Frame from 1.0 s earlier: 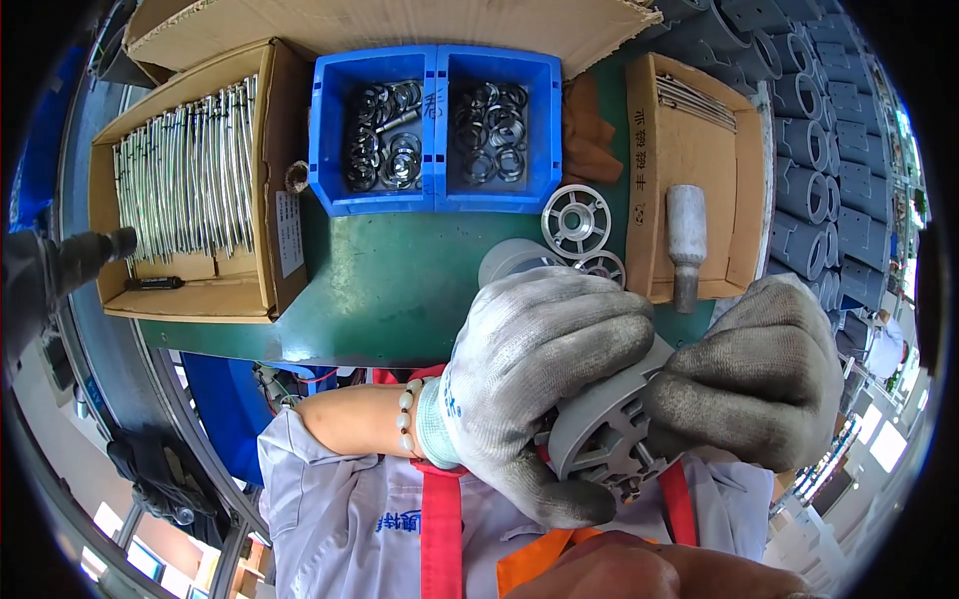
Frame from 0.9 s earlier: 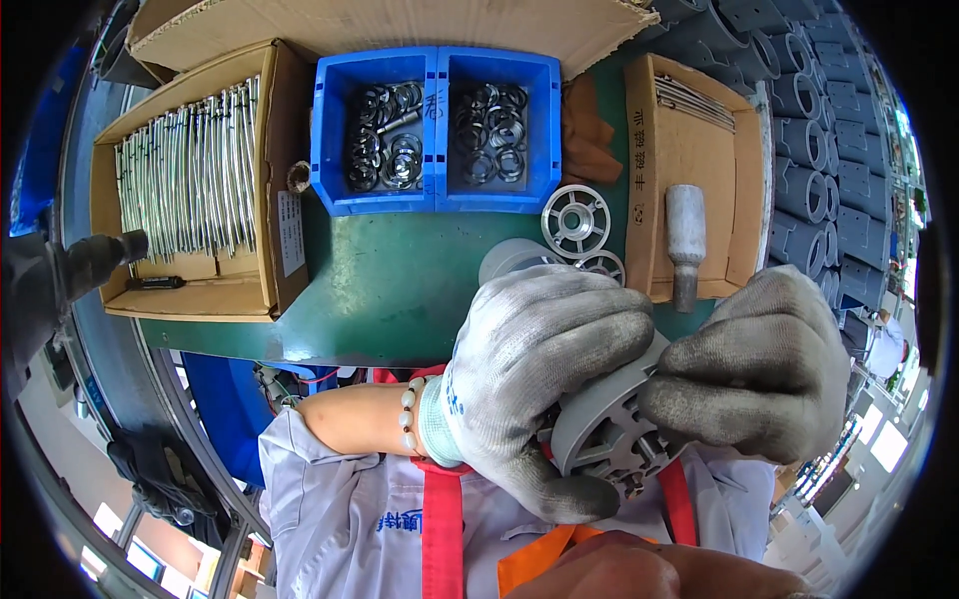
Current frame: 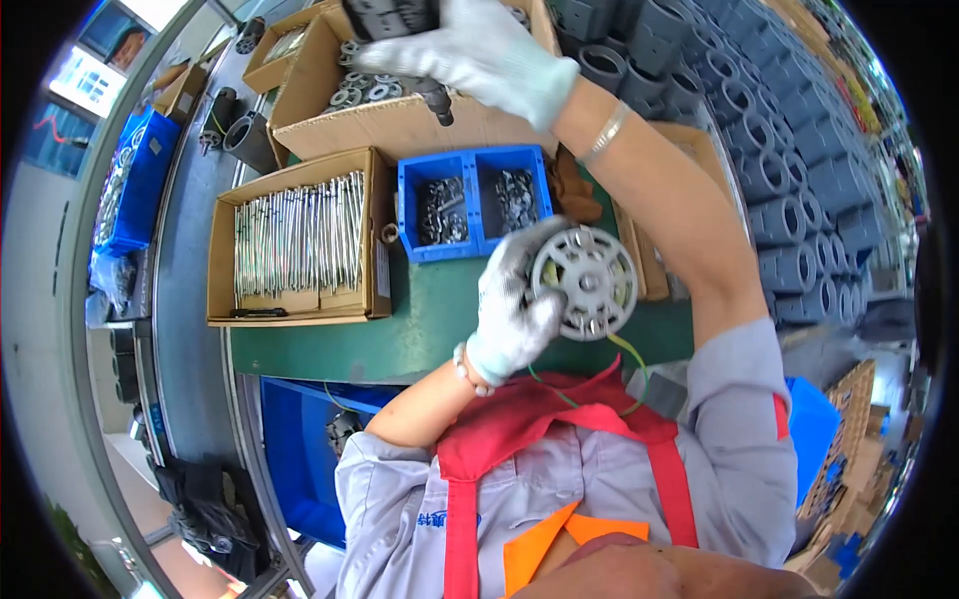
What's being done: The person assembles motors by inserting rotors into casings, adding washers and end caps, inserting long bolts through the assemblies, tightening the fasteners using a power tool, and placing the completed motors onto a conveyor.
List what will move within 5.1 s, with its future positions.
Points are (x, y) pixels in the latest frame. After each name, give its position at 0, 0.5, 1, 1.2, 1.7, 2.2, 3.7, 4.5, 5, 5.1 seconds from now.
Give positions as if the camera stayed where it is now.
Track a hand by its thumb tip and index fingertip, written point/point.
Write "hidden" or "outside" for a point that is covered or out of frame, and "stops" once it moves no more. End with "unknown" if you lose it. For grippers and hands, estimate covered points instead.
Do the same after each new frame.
grey cylindrical motor with end cap and wires: (584, 285) (562, 343) (569, 348) (592, 315) (623, 316) hidden (696, 289) (565, 495) (237, 493) (185, 479)
black pneumatic screwdriver: (399, 25) (604, 152) (577, 153) (606, 77) (499, 51) (475, 138) (322, 13) outside stops
left hand: (558, 296)/(553, 231) (517, 264)/(526, 230) (512, 259)/(516, 240) (519, 265)/(528, 234) (519, 266)/(517, 220) (515, 277)/(495, 233) (479, 274)/(474, 210) (467, 402)/(467, 239) (275, 414)/(257, 370) (248, 406)/(208, 388)
right hand: (370, 65)/(381, 21) (560, 301)/(547, 154) (555, 336)/(549, 191) (566, 216)/(571, 77) (525, 180)/(510, 79) (569, 352)/(573, 205) (558, 123)/(531, 36) (617, 339)/(590, 300) (465, 391)/(437, 358) (492, 366)/(466, 336)

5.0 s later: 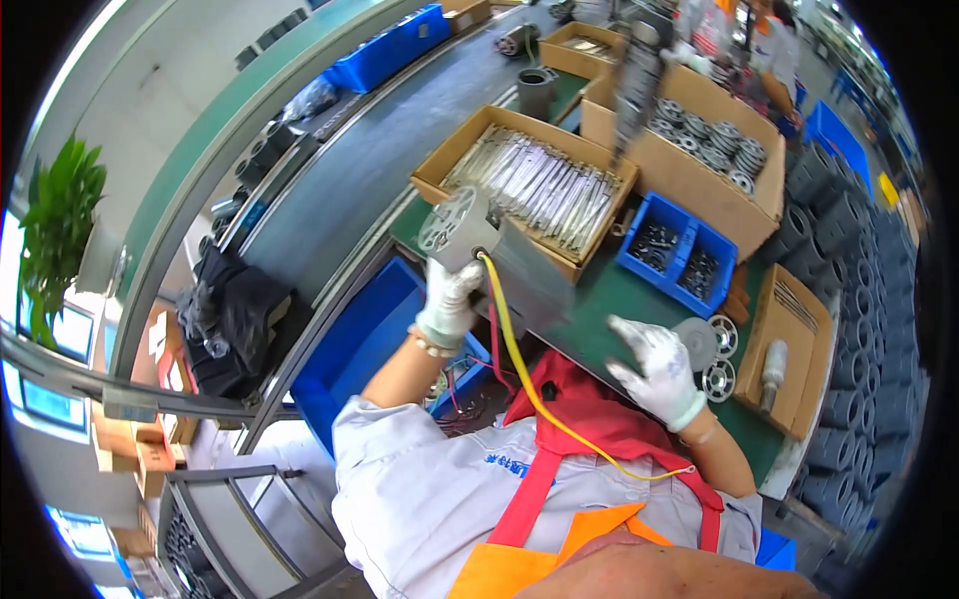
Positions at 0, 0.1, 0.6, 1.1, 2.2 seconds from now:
grey cylindrical motor with end cap and wires: (494, 258) (405, 217) (348, 205) (326, 192) (326, 192)
left hand: (476, 266)/(470, 231) (439, 247)/(404, 210) (365, 228)/(337, 203) (356, 204)/(366, 209) (349, 251)/(343, 249)
right hand: (619, 365)/(622, 326) (643, 363)/(644, 329) (690, 369)/(690, 352) (671, 358)/(669, 339) (681, 375)/(680, 356)

